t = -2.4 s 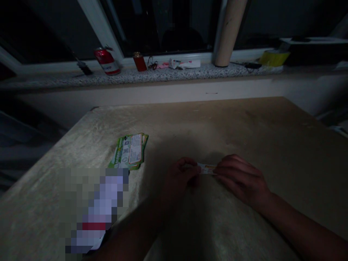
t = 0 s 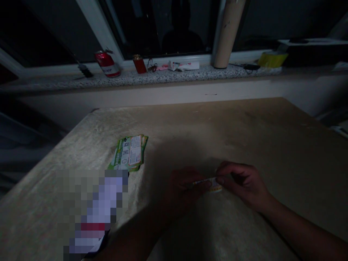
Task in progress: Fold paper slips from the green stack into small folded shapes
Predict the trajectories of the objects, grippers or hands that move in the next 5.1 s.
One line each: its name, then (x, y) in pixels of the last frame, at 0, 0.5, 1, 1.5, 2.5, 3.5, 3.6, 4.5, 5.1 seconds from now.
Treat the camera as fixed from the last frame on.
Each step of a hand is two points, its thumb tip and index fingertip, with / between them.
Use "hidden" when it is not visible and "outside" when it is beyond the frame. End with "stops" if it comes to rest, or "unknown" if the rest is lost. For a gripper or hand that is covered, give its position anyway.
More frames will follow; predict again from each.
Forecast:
white and yellow printed paper slip: (207, 185) (211, 188) (209, 186) (206, 186) (214, 175) (210, 179) (210, 178) (206, 181) (211, 180)
left hand: (212, 183)/(211, 190) (213, 185)/(209, 195) (210, 184)/(206, 193) (210, 186)/(210, 186) (190, 167)/(189, 165) (207, 178)/(206, 184) (207, 178)/(206, 183) (207, 180)/(209, 179) (209, 181)/(210, 184)
right hand: (217, 180)/(217, 181) (215, 177)/(216, 181) (218, 180)/(219, 184) (215, 186)/(214, 187) (227, 167)/(228, 171) (221, 171)/(222, 175) (221, 173)/(222, 174) (215, 179)/(213, 179) (218, 177)/(217, 179)

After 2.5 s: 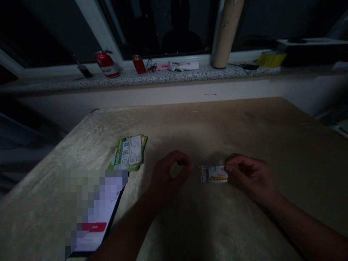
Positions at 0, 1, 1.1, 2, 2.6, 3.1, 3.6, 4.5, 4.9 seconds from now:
white and yellow printed paper slip: (214, 174) (210, 178) (209, 177) (205, 180) (210, 178) (204, 180) stops
left hand: (189, 166)/(189, 164) (207, 177)/(206, 183) (206, 177)/(205, 182) (206, 179)/(208, 178) (208, 180)/(210, 182) (205, 176)/(206, 178) (200, 174)/(198, 177) (199, 185)/(201, 179) (197, 190)/(201, 178)
right hand: (227, 166)/(227, 170) (221, 170)/(222, 174) (220, 171)/(221, 173) (215, 177)/(213, 178) (218, 176)/(217, 178) (215, 175)/(217, 180) (211, 173)/(210, 173) stops

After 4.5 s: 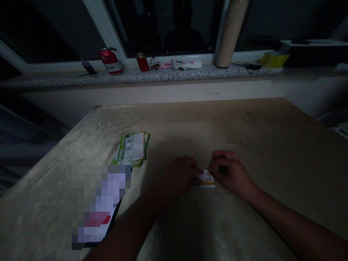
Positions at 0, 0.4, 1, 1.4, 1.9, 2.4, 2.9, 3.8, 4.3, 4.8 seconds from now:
white and yellow printed paper slip: (204, 178) (204, 179) (203, 175) (204, 179) (205, 178) (207, 180) (208, 178) (206, 180) (206, 173) (203, 170)
left hand: (200, 182)/(203, 176) (198, 187)/(202, 176) (199, 187)/(197, 174) (198, 185)/(201, 175) (208, 198)/(209, 190) (207, 198)/(208, 192) (204, 183)/(207, 180) (202, 173)/(203, 170) (214, 190)/(213, 180) (210, 188)/(211, 186)
right hand: (211, 169)/(212, 170) (211, 170)/(212, 171) (204, 181)/(208, 170) (210, 169)/(211, 163) (207, 168)/(207, 159) (193, 170)/(195, 161) (212, 166)/(209, 167) (211, 171)/(208, 172) (210, 171)/(211, 174) (210, 170)/(212, 173)

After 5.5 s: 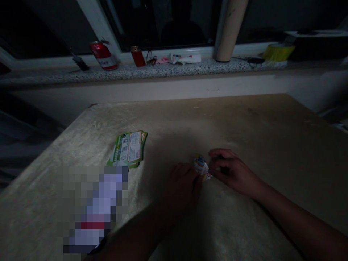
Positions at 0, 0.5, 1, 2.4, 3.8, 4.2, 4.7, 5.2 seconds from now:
white and yellow printed paper slip: (202, 169) (202, 169) (202, 168) (200, 170) (198, 175) (197, 178) (196, 174) (197, 172)
left hand: (201, 177)/(201, 180) (200, 174)/(198, 179) (199, 175)/(197, 176) (198, 173)/(199, 176) (206, 182)/(201, 171) (205, 181)/(202, 171) (205, 175)/(198, 167) (207, 177)/(200, 168)
right hand: (212, 171)/(210, 172) (210, 172)/(209, 174) (211, 170)/(210, 175) (211, 176)/(209, 180) (208, 181)/(206, 183) (208, 182)/(206, 185) (208, 180)/(206, 180) (210, 177)/(208, 178)

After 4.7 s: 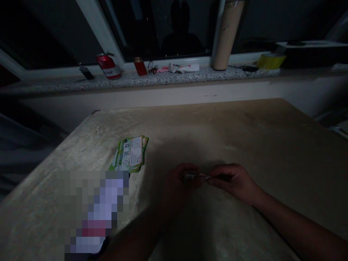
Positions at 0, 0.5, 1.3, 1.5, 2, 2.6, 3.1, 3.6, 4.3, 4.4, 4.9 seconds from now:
white and yellow printed paper slip: (196, 177) (197, 176) (198, 178) (198, 178) (201, 180) (198, 178) (202, 176) (208, 185) (203, 186) stops
left hand: (205, 178)/(198, 170) (207, 180)/(200, 171) (210, 183)/(210, 186) (211, 182)/(210, 185) (202, 174)/(203, 181) (194, 172)/(189, 158) (202, 180)/(204, 174) (205, 195)/(214, 201) (201, 202)/(207, 200) (201, 202)/(206, 201) (199, 199)/(203, 202)
right hand: (207, 183)/(205, 183) (209, 180)/(208, 181) (211, 179)/(212, 183) (210, 179)/(212, 183) (210, 179)/(213, 182) (211, 174)/(207, 175) (214, 174)/(204, 173) (215, 175)/(207, 173) (206, 183)/(206, 177) (207, 179)/(207, 175) (204, 190)/(200, 186)

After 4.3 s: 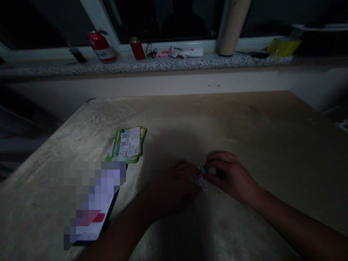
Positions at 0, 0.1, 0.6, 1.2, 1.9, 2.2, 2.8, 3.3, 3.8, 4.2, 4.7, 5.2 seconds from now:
white and yellow printed paper slip: (202, 178) (202, 179) (200, 177) (200, 178) (200, 177) (200, 177) (201, 177) (201, 174) (203, 165) stops
left hand: (199, 193)/(206, 192) (200, 194)/(205, 193) (198, 191)/(201, 193) (198, 178)/(195, 183) (197, 176)/(192, 182) (196, 176)/(192, 181) (196, 177)/(188, 182) (192, 173)/(190, 176) (194, 162)/(192, 165) stops
right hand: (206, 175)/(206, 169) (206, 171)/(207, 167) (204, 182)/(200, 179) (208, 186)/(199, 179) (205, 187)/(199, 179) (207, 186)/(199, 178) (206, 187)/(200, 176) (205, 183)/(200, 171) (207, 175)/(205, 163) (207, 174)/(205, 163) (206, 175)/(202, 163) (206, 176)/(199, 165)

